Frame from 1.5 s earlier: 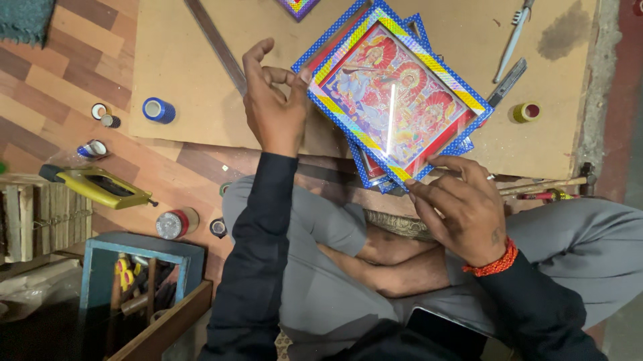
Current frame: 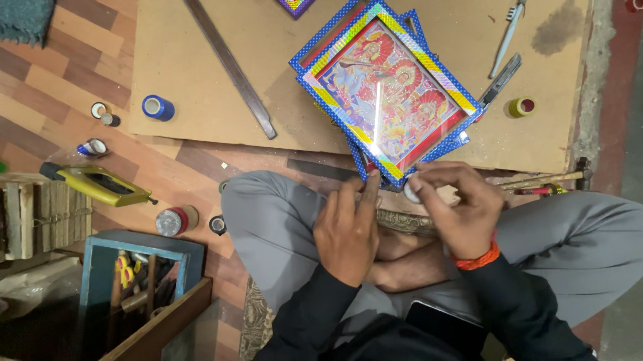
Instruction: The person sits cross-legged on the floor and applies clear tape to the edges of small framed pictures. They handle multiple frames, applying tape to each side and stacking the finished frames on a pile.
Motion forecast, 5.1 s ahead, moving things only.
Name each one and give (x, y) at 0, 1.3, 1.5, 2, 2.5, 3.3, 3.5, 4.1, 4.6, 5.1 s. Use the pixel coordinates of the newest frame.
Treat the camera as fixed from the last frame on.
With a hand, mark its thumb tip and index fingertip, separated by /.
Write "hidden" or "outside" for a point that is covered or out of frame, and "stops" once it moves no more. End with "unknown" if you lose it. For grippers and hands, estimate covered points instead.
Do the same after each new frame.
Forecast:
blue-bordered framed picture of three deities: (390, 92) (390, 92) (390, 92) (390, 92) (389, 104) (394, 97) (409, 87) (408, 84) (407, 84) (395, 83)
small roll of shiny gold tape: (415, 191) (409, 191) (406, 193) (398, 200) hidden hidden hidden (396, 181) (400, 184) (399, 188)
left hand: (371, 204)/(376, 171) (404, 210)/(396, 184) (399, 208)/(392, 190) (345, 165)/(337, 163) (306, 136)/(299, 134) (331, 130)/(301, 113) (320, 94)/(320, 94) (388, 166)/(375, 120) (370, 193)/(377, 154) (358, 205)/(366, 166)
right hand: (415, 182)/(425, 176) (414, 195)/(424, 195) (412, 197)/(421, 197) (394, 201)/(394, 193) (392, 208)/(382, 193) (390, 201)/(382, 185) (397, 189)/(389, 172) (401, 183)/(403, 180) (402, 186)/(405, 179) (402, 177)/(408, 170)

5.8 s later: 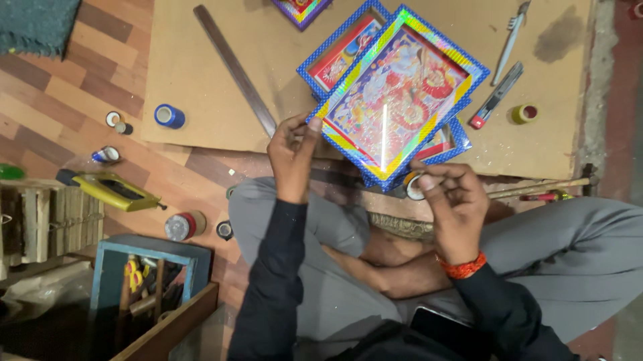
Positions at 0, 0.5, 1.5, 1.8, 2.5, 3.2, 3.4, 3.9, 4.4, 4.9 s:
blue-bordered framed picture of three deities: (398, 96) (306, 4) hidden hidden hidden hidden hidden hidden hidden hidden
blue-bordered framed deity picture, red and yellow: (342, 52) (342, 52) (342, 52) (342, 52) (379, 92) (376, 91) (377, 93) (378, 95) (377, 97) (397, 115)
small roll of shiny gold tape: (416, 186) (412, 193) (403, 178) hidden hidden hidden (392, 186) (398, 184) (449, 142) (410, 192)
left hand: (315, 121)/(309, 115) (241, 56)/(245, 75) (397, 190)/(390, 181) (323, 106)/(323, 101) (303, 79)/(297, 79) (368, 140)/(327, 96) (391, 165)/(377, 122) (368, 192)/(371, 158) (352, 176)/(344, 155) (354, 163)/(349, 156)
right hand: (424, 181)/(431, 172) (421, 187)/(426, 175) (403, 185)/(415, 183) (395, 184)/(399, 179) (396, 187)/(386, 170) (389, 184)/(391, 177) (395, 183)/(398, 175) (399, 179)/(406, 173) (456, 130)/(468, 126) (411, 198)/(421, 183)

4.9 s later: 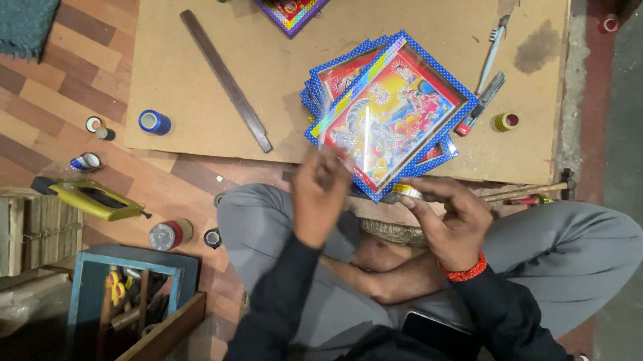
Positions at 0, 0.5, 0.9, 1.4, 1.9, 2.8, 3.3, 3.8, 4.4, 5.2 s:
small roll of shiny gold tape: (406, 191) (386, 194) hidden hidden hidden (391, 204) (410, 187) (446, 176) (415, 194) hidden
left hand: (349, 163)/(343, 156) (374, 203)/(373, 202) (313, 134)/(307, 134) (309, 138)/(305, 136) (314, 124)/(275, 88) (362, 217)/(362, 183) (354, 220)/(354, 189) (306, 139)/(286, 121) (411, 212)/(406, 186) (304, 109)/(299, 110)
right hand: (407, 197)/(416, 182) (388, 205)/(395, 203) (385, 205)/(384, 195) (382, 207)/(379, 195) (383, 208)/(379, 197) (389, 206)/(393, 199) (420, 176)/(422, 171) (453, 167)/(456, 164) (421, 203)/(430, 200) (409, 199)/(403, 187)

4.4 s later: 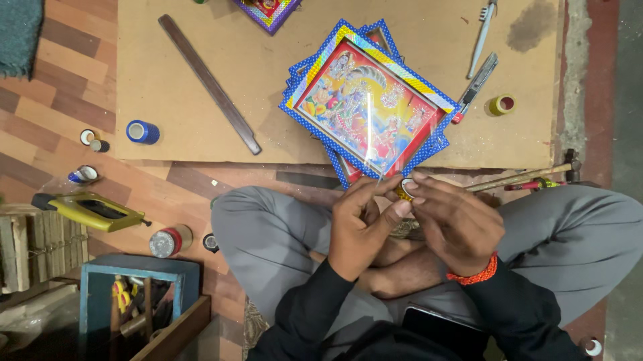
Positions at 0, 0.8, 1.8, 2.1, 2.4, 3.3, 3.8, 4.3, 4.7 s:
blue-bordered framed deity picture, red and yellow: (370, 104) (372, 105) (371, 105) (371, 106) (371, 106) (367, 108) (382, 112) stops
small roll of shiny gold tape: (407, 190) hidden hidden hidden (407, 199) (440, 151) (402, 204) hidden hidden
left hand: (405, 208)/(398, 181) (289, 108)/(283, 110) (294, 102)/(254, 69) (401, 179)/(394, 136) (373, 207)/(377, 163) (341, 186)/(328, 158) (352, 179)/(353, 167) (334, 169)/(327, 173) (308, 147)/(301, 148)
right hand: (413, 199)/(421, 196) (401, 195)/(395, 184) (402, 197)/(396, 187) (406, 197)/(405, 190) (404, 195)/(407, 191) (446, 144)/(451, 136) (405, 211)/(417, 193) (387, 207)/(388, 201) (390, 208)/(383, 196)

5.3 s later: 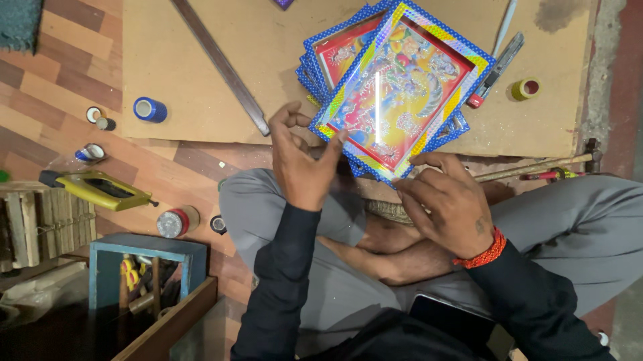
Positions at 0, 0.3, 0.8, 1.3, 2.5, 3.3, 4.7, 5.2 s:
blue-bordered framed deity picture, red and yellow: (402, 90) (402, 91) (402, 91) (402, 91) outside hidden hidden hidden
blue-bordered framed deity picture, red and yellow: (340, 54) (340, 54) (340, 54) (340, 54) (340, 54) (340, 54) (383, 99) (378, 99)
small roll of shiny gold tape: hidden hidden (410, 195) (407, 192) (410, 180) (400, 181) hidden hidden
left hand: (338, 131)/(294, 103) (329, 124)/(285, 100) (380, 195)/(375, 156) (375, 207)/(381, 167) outside (399, 190)/(391, 171) (315, 56)/(309, 54) (323, 75)/(288, 29)
right hand: (403, 195)/(397, 180) (404, 194)/(401, 183) (406, 193)/(410, 186) (405, 189)/(410, 185) (417, 175)/(423, 163) (405, 185)/(417, 176) (366, 196)/(358, 176) (363, 192)/(364, 187)

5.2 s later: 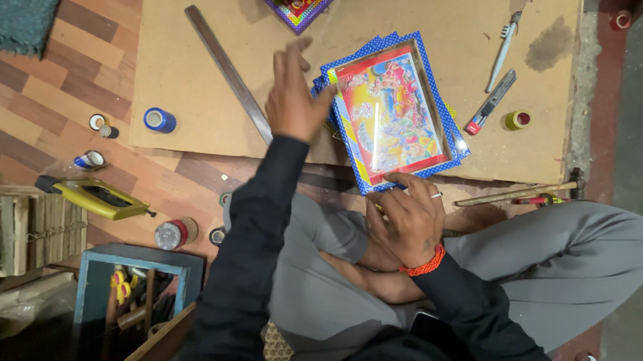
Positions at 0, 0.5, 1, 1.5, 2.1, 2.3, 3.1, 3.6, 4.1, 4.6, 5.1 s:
blue-bordered framed deity picture, red and yellow: (390, 112) (391, 113) (387, 111) (391, 111) (399, 120) (399, 120) (400, 121) (400, 121) (399, 122) (399, 122) (389, 122)
small roll of shiny gold tape: hidden (381, 206) (384, 202) (442, 182) (400, 205) (404, 212) hidden hidden (406, 214) (403, 212) (409, 207)
left hand: (335, 89)/(306, 44) (363, 186)/(363, 154) (350, 205)/(361, 174) (353, 182)/(344, 161) (394, 214)/(392, 201) (370, 186)/(365, 187) (328, 151)/(318, 145) (343, 153)/(303, 122) (378, 219)/(376, 177) (367, 236)/(376, 194) (370, 243)/(374, 206)
right hand: (371, 201)/(373, 196) (376, 203)/(378, 198) (386, 197)/(392, 192) (448, 172)/(455, 166) (412, 212)/(418, 210) (404, 216)/(406, 211) (399, 216)/(391, 203) (398, 211)/(395, 201) (401, 212)/(402, 206) (402, 204)/(407, 200) (411, 200)/(415, 195)

